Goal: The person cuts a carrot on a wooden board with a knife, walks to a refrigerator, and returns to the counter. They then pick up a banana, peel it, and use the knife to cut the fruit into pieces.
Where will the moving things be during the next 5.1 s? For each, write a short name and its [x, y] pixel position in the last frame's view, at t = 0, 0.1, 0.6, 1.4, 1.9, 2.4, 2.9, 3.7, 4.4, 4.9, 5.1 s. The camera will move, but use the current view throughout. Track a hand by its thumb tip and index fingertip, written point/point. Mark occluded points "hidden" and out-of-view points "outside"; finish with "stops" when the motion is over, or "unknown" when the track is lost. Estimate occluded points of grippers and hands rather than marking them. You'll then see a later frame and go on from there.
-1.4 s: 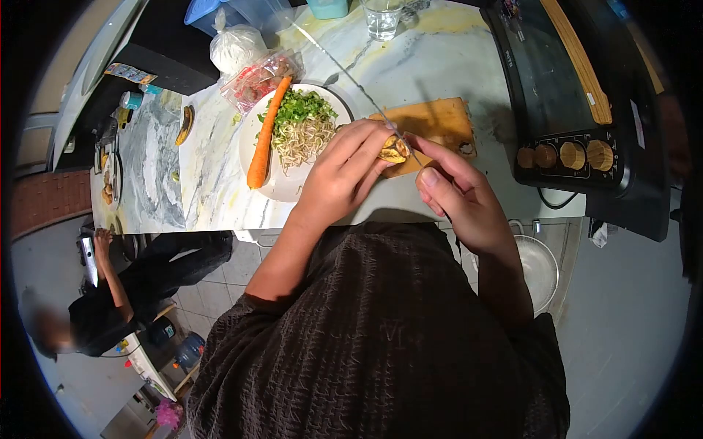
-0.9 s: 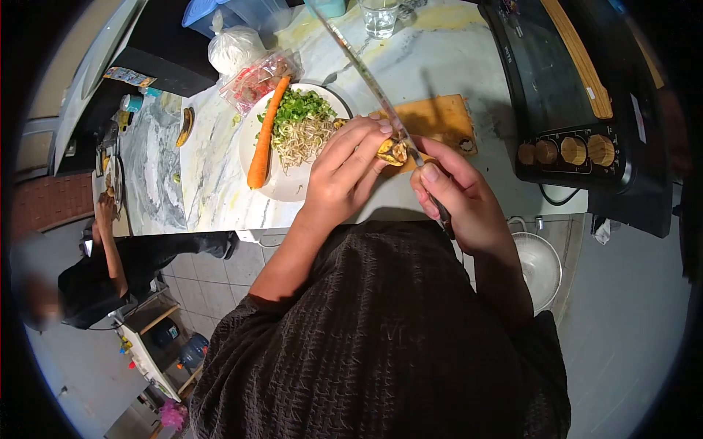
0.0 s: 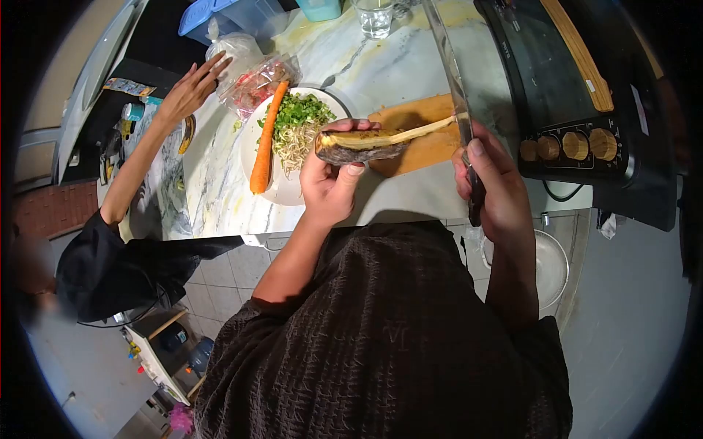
long kitchen knife: [457, 97] [465, 98] [468, 108] [389, 102] [394, 101] [412, 111] [417, 105] [465, 119] [476, 121] [380, 113] [377, 115]
ripe banana: [360, 145] [371, 139] [409, 144] [401, 149] [400, 149] [398, 150] [390, 148] [345, 121] [343, 122] [360, 136] [362, 140]
left hand: [359, 162]/[350, 124] [362, 155]/[355, 114] [390, 120]/[406, 110] [410, 166]/[406, 128] [408, 162]/[404, 130] [401, 161]/[403, 132] [399, 162]/[388, 127] [312, 129]/[312, 95] [315, 129]/[309, 94] [348, 152]/[333, 119] [356, 157]/[336, 121]
right hand: [473, 143]/[454, 119] [479, 146]/[461, 122] [483, 157]/[472, 139] [434, 173]/[426, 138] [428, 174]/[415, 140] [435, 164]/[411, 143] [439, 156]/[413, 134] [472, 147]/[458, 129] [479, 153]/[476, 132] [414, 167]/[410, 133] [414, 168]/[412, 132]

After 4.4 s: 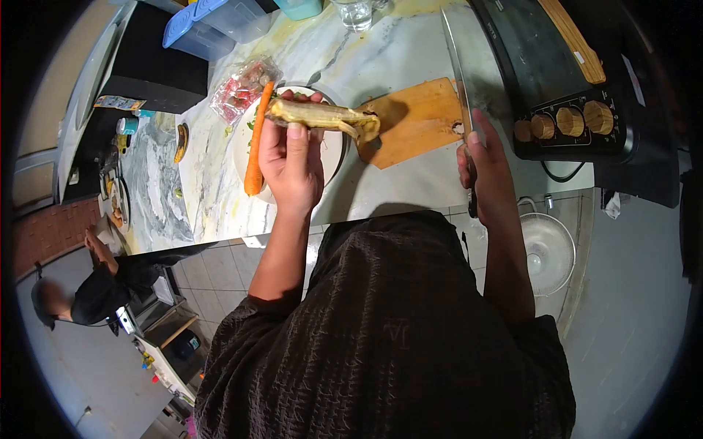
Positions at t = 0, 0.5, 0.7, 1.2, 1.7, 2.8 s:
long kitchen knife: [462, 103] [359, 103] [356, 106] [363, 97] [387, 91] [419, 96]
ripe banana: [322, 116] [342, 128] [343, 132] [347, 134] [349, 135] [356, 136]
left hand: [293, 126]/[286, 92] [330, 146]/[313, 114] [338, 150]/[316, 116] [349, 157]/[322, 121] [343, 159]/[320, 123] [319, 120]/[343, 113]
right hand: [468, 136]/[464, 115] [397, 155]/[393, 120] [398, 156]/[395, 120] [402, 148]/[397, 108] [415, 138]/[406, 119] [435, 134]/[432, 119]

